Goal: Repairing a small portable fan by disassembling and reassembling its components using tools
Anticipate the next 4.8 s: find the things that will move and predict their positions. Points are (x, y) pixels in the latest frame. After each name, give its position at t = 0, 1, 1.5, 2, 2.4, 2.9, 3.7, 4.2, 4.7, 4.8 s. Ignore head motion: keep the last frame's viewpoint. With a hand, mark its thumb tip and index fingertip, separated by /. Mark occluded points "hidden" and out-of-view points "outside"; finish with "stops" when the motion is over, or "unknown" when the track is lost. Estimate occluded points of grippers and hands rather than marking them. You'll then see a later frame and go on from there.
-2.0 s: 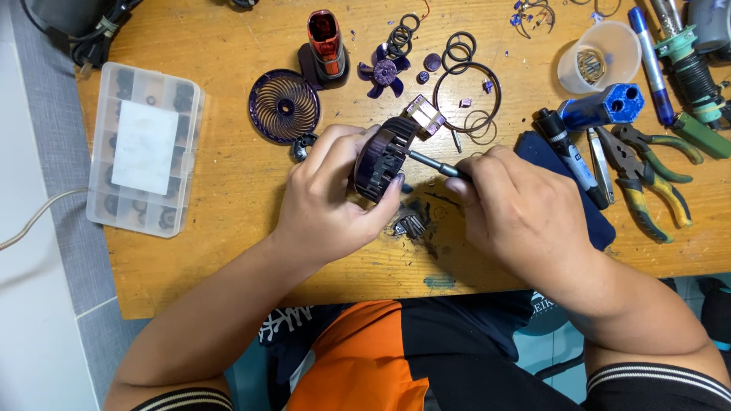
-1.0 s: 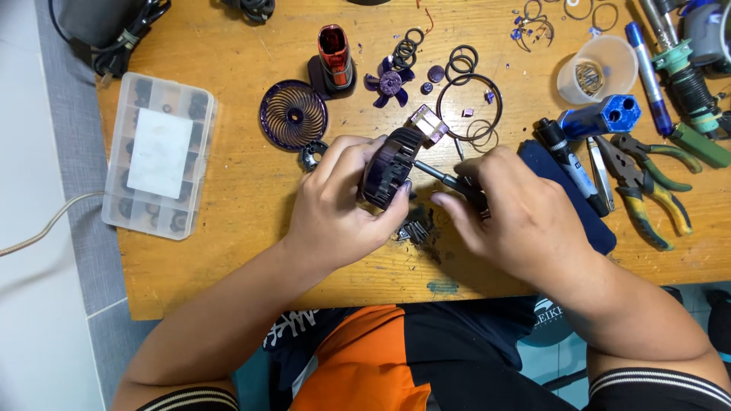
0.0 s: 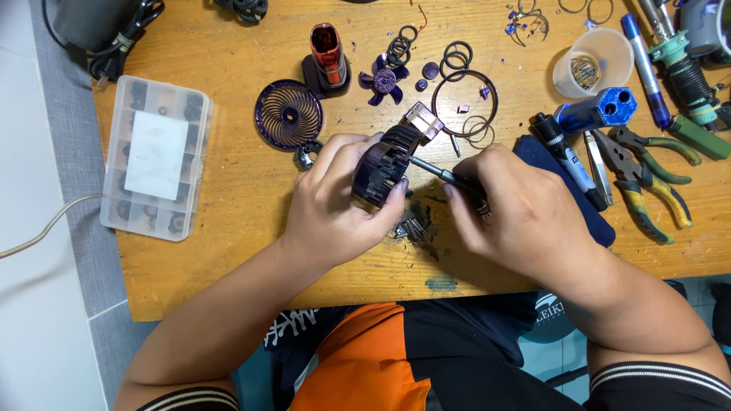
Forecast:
purple fan housing with handle: (385, 167) (392, 167) (395, 169) (389, 166) (396, 182) (389, 168) stops
left hand: (396, 182)/(380, 150) (398, 184)/(377, 147) (398, 187)/(383, 147) (395, 180)/(374, 144) (393, 178)/(376, 140) (392, 174)/(372, 140) (386, 170)/(375, 141) (389, 174)/(376, 135) (394, 181)/(379, 141) (392, 181)/(376, 144)
right hand: (448, 189)/(469, 176) (445, 193)/(461, 176) (451, 190)/(465, 183) (444, 183)/(460, 171) (449, 192)/(458, 188) (443, 179)/(457, 164) (441, 185)/(454, 177) (438, 179)/(457, 170) (438, 189)/(443, 166) (440, 188)/(446, 162)

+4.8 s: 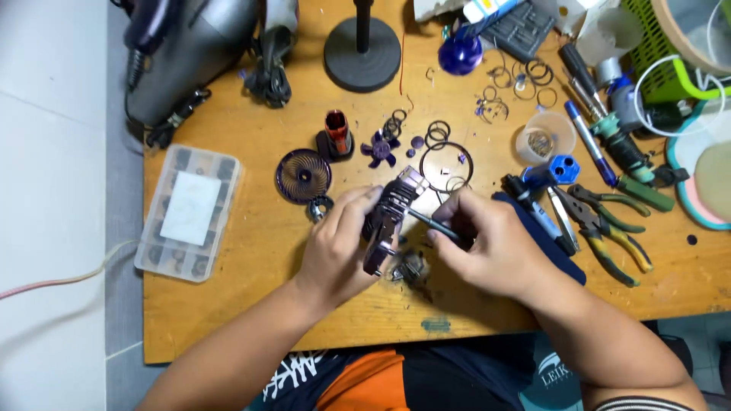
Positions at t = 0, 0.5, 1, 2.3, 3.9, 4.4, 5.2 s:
purple fan housing with handle: (389, 217) (388, 221) (395, 225) (366, 195) (382, 223) (388, 227) (376, 205)
dark precision screwdriver: (443, 229) (434, 223) (436, 227) (456, 223) (466, 244) stops
left hand: (391, 228)/(378, 199) (391, 228)/(378, 199) (390, 229)/(382, 197) (383, 219)/(363, 190) (370, 236)/(346, 262) (356, 226)/(365, 194) (375, 242)/(342, 237)
right hand: (431, 234)/(435, 214) (439, 231)/(438, 227) (437, 231)/(438, 226) (464, 233)/(463, 231) unknown

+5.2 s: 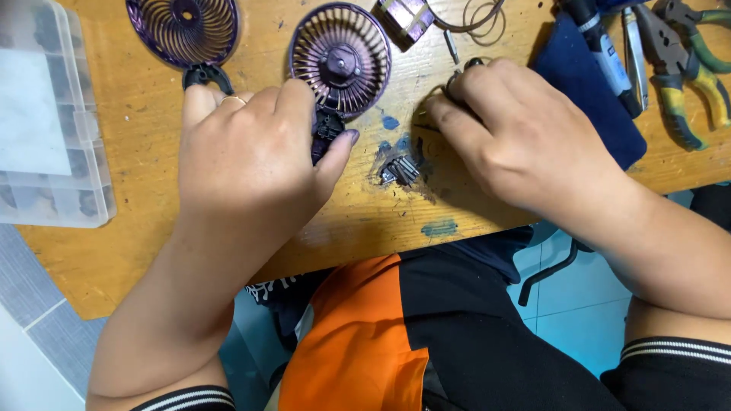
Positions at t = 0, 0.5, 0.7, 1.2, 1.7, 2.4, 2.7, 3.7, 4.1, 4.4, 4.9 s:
purple fan housing with handle: (338, 71) (333, 72) (330, 74) (329, 78) (330, 80) (354, 74) stops
bunch of metal screwdriver bits: (400, 170) (400, 170) (400, 170) (392, 172) (428, 107) hidden hidden hidden hidden hidden (425, 89)
black rubber ring: hidden hidden hidden hidden hidden (390, 102) (393, 97) (394, 101) (393, 101) (397, 102) (386, 153)
black rubber ring: hidden hidden hidden hidden hidden (399, 103) (410, 101) (400, 101) (400, 99) (404, 100) (389, 158)
left hand: (345, 134)/(290, 135) (364, 140)/(319, 144) (356, 128)/(314, 133) (351, 124)/(315, 124) (297, 108)/(295, 74) (373, 117)/(382, 78) (370, 105)/(385, 83) (398, 142)/(397, 122) (402, 144)/(407, 114) (393, 141)/(404, 119) (358, 179)/(379, 167)
right hand: (447, 114)/(441, 90) (431, 106)/(433, 102) (412, 167)/(407, 148) (396, 192)/(398, 151) (423, 117)/(440, 84) (410, 109)/(416, 52) (430, 92)/(435, 71) (440, 91)/(434, 46) (409, 134)/(414, 115) (410, 148)/(428, 113) (446, 146)/(474, 89)

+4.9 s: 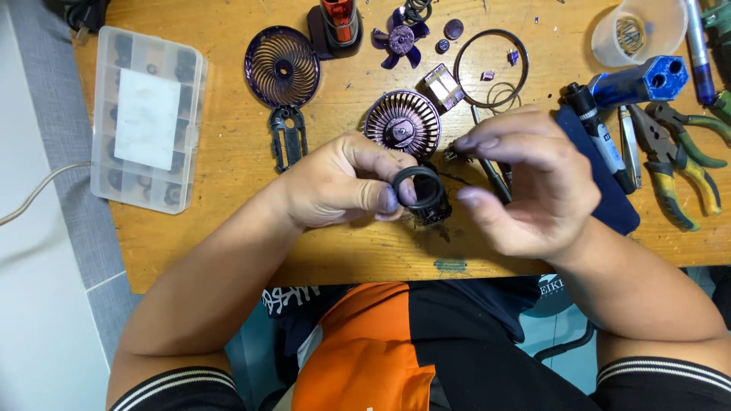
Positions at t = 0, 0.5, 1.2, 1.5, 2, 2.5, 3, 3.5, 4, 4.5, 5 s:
purple fan housing with handle: (405, 135) (405, 135) (405, 135) (405, 135) (405, 135) (405, 135) (405, 135) (405, 135) (405, 135) (406, 136) (420, 116)
black rubber ring: (417, 187) (424, 194) (431, 189) (426, 196) (425, 200) (363, 81) (392, 110) (405, 131) (454, 124) (430, 145) (447, 130)
black rubber ring: (419, 190) (429, 195) (434, 191) (429, 197) (431, 201) (440, 200) (451, 168) (444, 180) stops
left hand: (394, 203)/(410, 197) (405, 209)/(420, 207) (406, 206)/(441, 186) (407, 211)/(433, 199) (408, 212)/(441, 191) (377, 103)/(381, 86) (392, 129)/(390, 103) (398, 137)/(414, 125) (401, 190)/(383, 167) (382, 169)/(390, 172) (396, 159)/(375, 121)
right hand: (462, 189)/(486, 151) (424, 221)/(432, 164) (429, 210)/(441, 160) (424, 217)/(436, 162) (426, 220)/(431, 168) (435, 225)/(442, 184) (443, 189)/(454, 152) (427, 146)/(429, 108) (457, 118)/(460, 116) (437, 140)/(440, 131) (458, 127)/(462, 122)

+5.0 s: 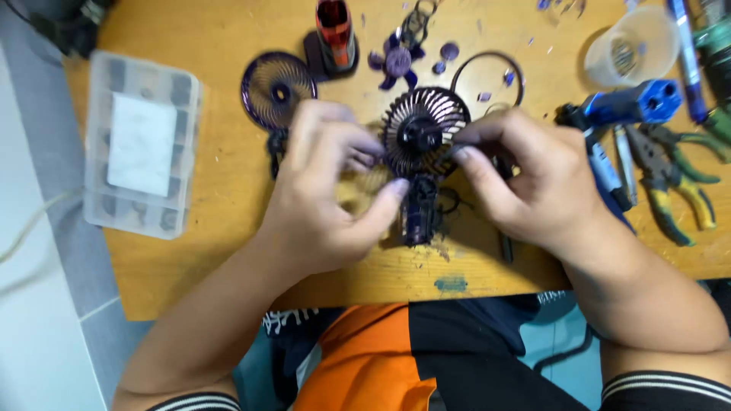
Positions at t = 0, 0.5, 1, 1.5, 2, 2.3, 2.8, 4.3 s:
purple fan housing with handle: (423, 143) (414, 164) (411, 168) (412, 162) (419, 157) (419, 159) (421, 168) (413, 160)
black rubber ring: (448, 152) (425, 157) (417, 158) (414, 152) (419, 152) (417, 154) stops
left hand: (398, 184)/(376, 147) (424, 191)/(406, 90) (419, 183)/(417, 101) (404, 173)/(411, 99) (402, 167)/(408, 107) (396, 168)/(400, 113) (396, 174)/(402, 125) (395, 174)/(392, 119)
right hand: (459, 149)/(463, 145) (434, 166)/(443, 152) (442, 169)/(440, 158) (432, 172)/(439, 139) (432, 168)/(458, 111) (439, 163)/(475, 129) (441, 160)/(443, 143) (440, 160)/(443, 150)

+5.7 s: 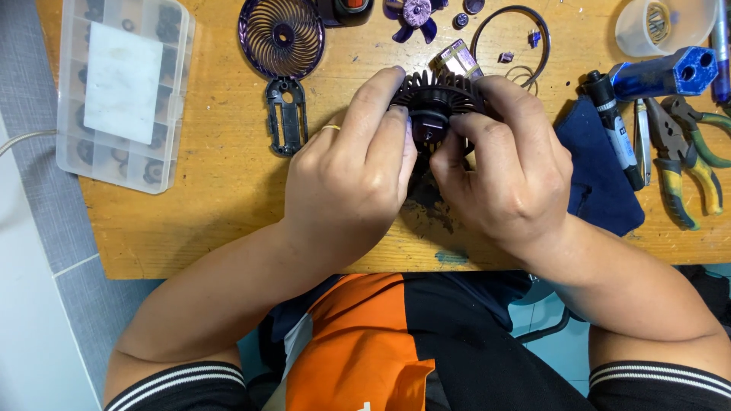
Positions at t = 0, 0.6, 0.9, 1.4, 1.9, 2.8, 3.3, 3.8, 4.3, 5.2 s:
black rubber ring: (429, 118) (445, 113) (444, 116) (434, 105) hidden hidden hidden (435, 108) stops
left hand: (399, 109)/(396, 130) (410, 115)/(417, 107) (413, 123)/(392, 64) (409, 120)/(419, 73) (402, 134)/(402, 86) (407, 144)/(406, 97) (404, 143)/(405, 95) (405, 129)/(405, 94) stops
right hand: (462, 121)/(462, 114) (477, 116)/(480, 113) (478, 119)/(483, 116) (464, 112)/(466, 88) (468, 114)/(465, 101) (487, 112)/(493, 115) (483, 100)/(483, 103) (477, 95)/(471, 98) (444, 123)/(463, 95) (442, 120)/(459, 84)

